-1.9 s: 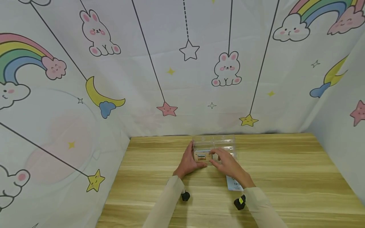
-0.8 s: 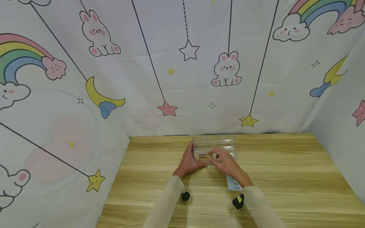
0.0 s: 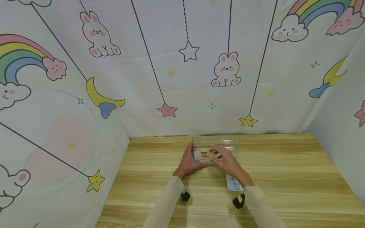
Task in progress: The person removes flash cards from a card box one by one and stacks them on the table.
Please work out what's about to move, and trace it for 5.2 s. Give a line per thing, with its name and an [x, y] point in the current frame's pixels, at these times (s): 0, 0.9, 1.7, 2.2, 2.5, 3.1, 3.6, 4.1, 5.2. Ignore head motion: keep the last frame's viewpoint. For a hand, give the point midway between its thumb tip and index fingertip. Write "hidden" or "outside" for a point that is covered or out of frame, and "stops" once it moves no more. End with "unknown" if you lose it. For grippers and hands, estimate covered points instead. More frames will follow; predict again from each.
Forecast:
orange flash card: [206, 157] [217, 158] [229, 164] [234, 172] [235, 177] [236, 180] stops
right hand: [206, 154] [215, 155] [228, 160] [233, 167] [233, 171] [234, 175] stops

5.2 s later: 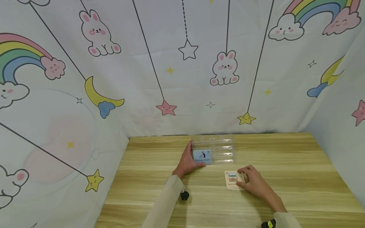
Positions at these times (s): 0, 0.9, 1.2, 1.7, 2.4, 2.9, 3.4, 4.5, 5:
blue fisherman flash card: [202, 157] [202, 157] [202, 157] [202, 157] [202, 157] [203, 156] [202, 156] [206, 155] [214, 156]
right hand: [233, 176] [227, 162] [219, 160] [208, 157] [205, 156] [205, 156] [204, 157] [205, 153] [213, 152]

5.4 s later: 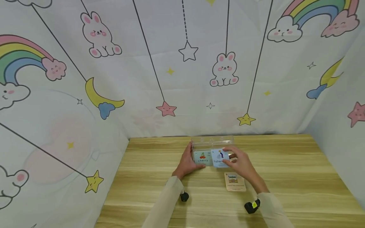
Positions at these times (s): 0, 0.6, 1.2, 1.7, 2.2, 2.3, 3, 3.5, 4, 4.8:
blue fisherman flash card: [221, 158] [228, 162] [233, 170] [235, 177] [235, 180] stops
right hand: [218, 155] [227, 158] [231, 165] [234, 172] [234, 175] stops

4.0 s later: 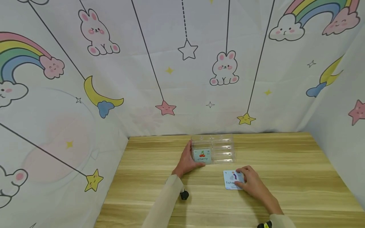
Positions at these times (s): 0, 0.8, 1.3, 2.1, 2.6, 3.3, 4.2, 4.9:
right hand: [231, 175] [232, 175] [228, 166] [211, 158] [206, 156] [205, 155] [204, 155] [202, 156]

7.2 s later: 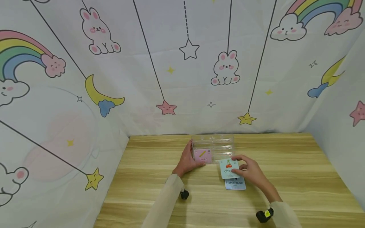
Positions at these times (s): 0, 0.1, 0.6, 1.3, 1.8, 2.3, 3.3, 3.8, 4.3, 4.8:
teal cherry flash card: [229, 168] [231, 170] [234, 176] [234, 180] [235, 179] stops
right hand: [227, 164] [229, 165] [232, 171] [232, 174] [232, 174] [233, 174] [232, 176] [233, 173] [228, 161] [215, 155]

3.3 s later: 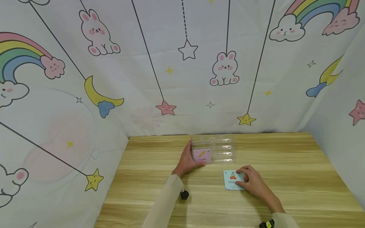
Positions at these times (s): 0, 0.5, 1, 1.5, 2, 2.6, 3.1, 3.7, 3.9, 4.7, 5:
pink ruler flash card: [202, 156] [202, 156] [202, 156] [202, 156] [202, 156] [203, 154] [202, 154] [201, 155] [202, 152] [211, 153] [217, 155]
right hand: [232, 176] [232, 174] [227, 162] [214, 156] [207, 153] [206, 153] [206, 153] [203, 155] [203, 153] [209, 149] [215, 151]

